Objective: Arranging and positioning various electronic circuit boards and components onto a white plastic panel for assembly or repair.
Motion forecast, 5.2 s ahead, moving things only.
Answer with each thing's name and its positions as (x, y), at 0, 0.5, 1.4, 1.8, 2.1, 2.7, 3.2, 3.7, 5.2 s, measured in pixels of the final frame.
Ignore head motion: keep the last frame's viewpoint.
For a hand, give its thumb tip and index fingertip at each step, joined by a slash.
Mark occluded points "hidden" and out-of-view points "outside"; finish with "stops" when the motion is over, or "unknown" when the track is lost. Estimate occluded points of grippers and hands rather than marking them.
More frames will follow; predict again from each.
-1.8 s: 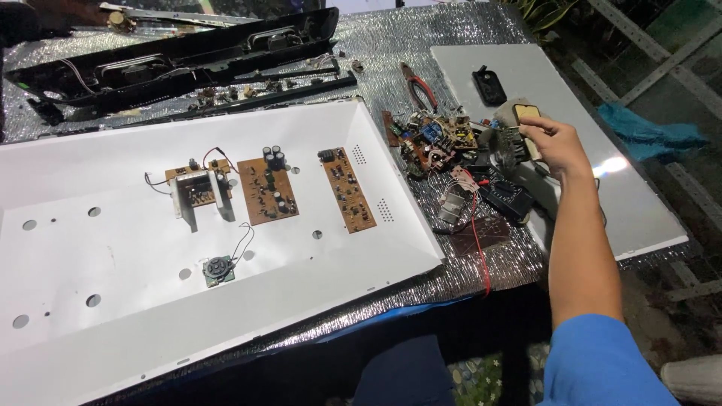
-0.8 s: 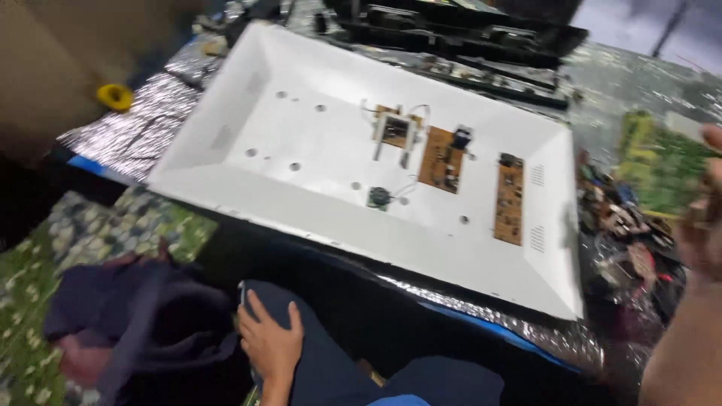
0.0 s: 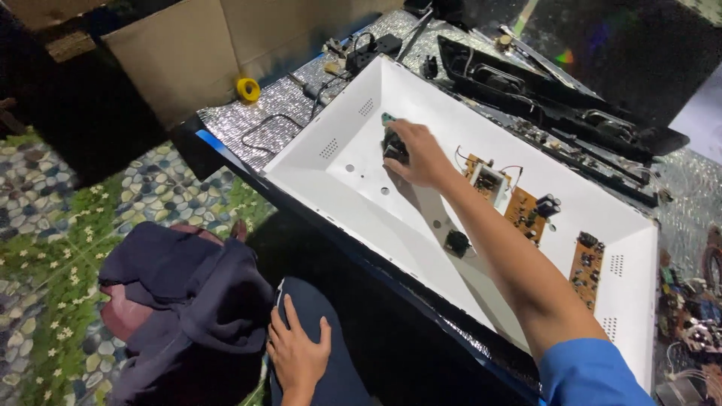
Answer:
broken green circuit board: (394, 140) (386, 134) (396, 150) (392, 155) (377, 147) (363, 162) stops
right hand: (387, 163)/(387, 126) (379, 157)/(395, 121) (420, 170)/(407, 133) (436, 153)/(398, 140) (411, 149)/(391, 126) (396, 166)/(379, 140) (395, 177)/(381, 147) (398, 173)/(381, 147) (400, 173)/(386, 149)

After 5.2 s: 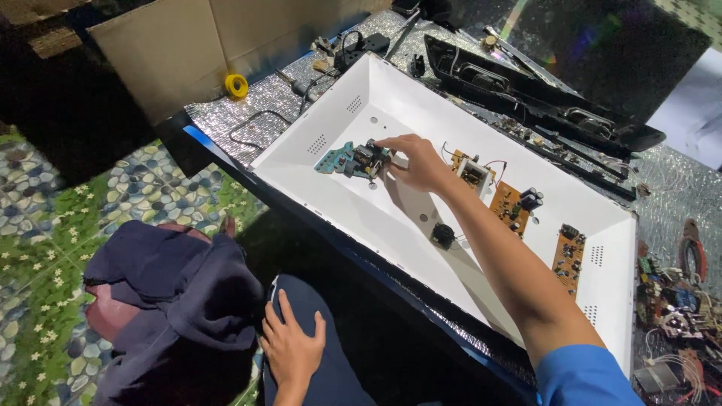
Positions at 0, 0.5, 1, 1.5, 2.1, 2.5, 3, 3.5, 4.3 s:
broken green circuit board: (354, 161) (357, 160) (357, 160) (357, 160) (349, 149) (348, 145) (385, 128) stops
right hand: (388, 167)/(374, 144) (402, 157)/(400, 123) (495, 134)/(504, 102) (418, 154)/(426, 136) (371, 125)/(382, 102) (346, 136)/(368, 118) (385, 125)/(395, 92) (378, 121)/(383, 84) (378, 122)/(384, 88)

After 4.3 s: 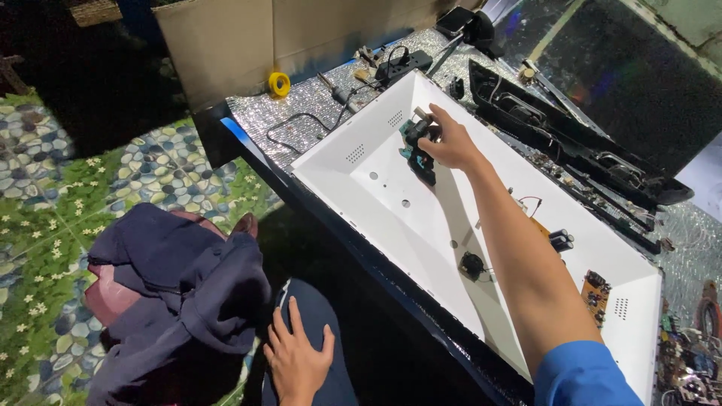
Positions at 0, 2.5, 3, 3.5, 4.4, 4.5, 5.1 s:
black cooling fan: hidden outside outside outside (508, 177) (478, 171) (372, 172)
right hand: (420, 140)/(429, 106) outside outside outside (547, 175)/(554, 175) (515, 167)/(524, 166) (398, 168)/(404, 163)

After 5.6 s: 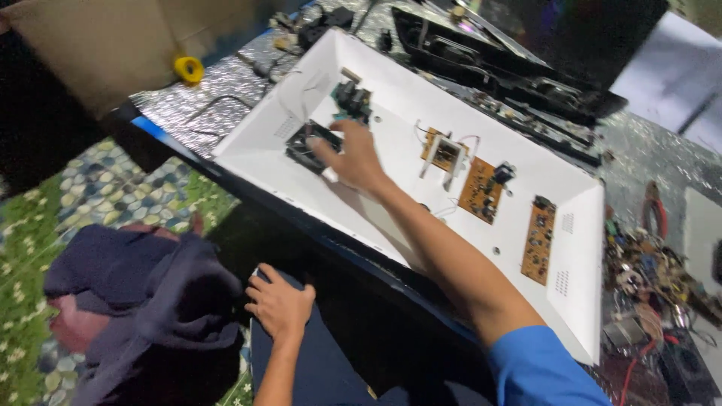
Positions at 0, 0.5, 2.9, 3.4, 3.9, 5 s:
small tan circuit board with white connector: (668, 274) (668, 274) (681, 275) outside outside (396, 129)
right hand: (311, 140)/(328, 127) (314, 166)/(317, 127) (710, 293)/(713, 298) outside outside (417, 111)/(409, 117)

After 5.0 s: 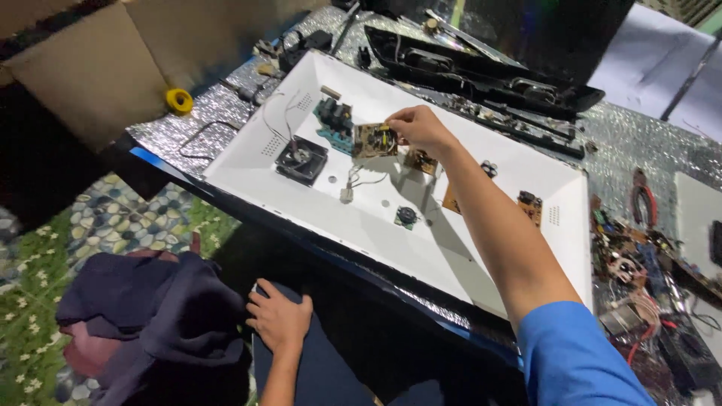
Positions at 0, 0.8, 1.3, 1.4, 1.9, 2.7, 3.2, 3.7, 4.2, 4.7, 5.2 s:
right hand: (391, 121)/(386, 128) (375, 139)/(376, 131) (365, 130)/(365, 124) (356, 143)/(350, 133) (349, 137)/(346, 136) (354, 115)/(354, 115) (364, 110)/(365, 114) (359, 117)/(363, 120) (360, 110)/(358, 112) (389, 105)/(391, 100) (391, 144)/(398, 126)

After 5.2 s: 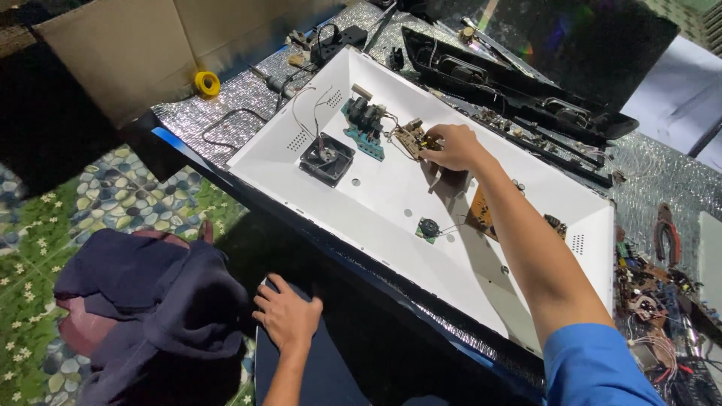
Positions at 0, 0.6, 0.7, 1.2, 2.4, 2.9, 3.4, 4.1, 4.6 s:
small tan circuit board with white connector: (415, 139) (407, 140) (407, 139) (407, 142) (402, 141) (402, 144) (399, 143) (392, 138) (391, 142)
right hand: (419, 153)/(427, 134) (419, 154)/(413, 124) (416, 155)/(414, 128) (404, 126)/(433, 129) (387, 143)/(385, 144) (392, 152)/(390, 149) (387, 137)/(389, 139) (368, 135)/(370, 136) (375, 123)/(376, 131)

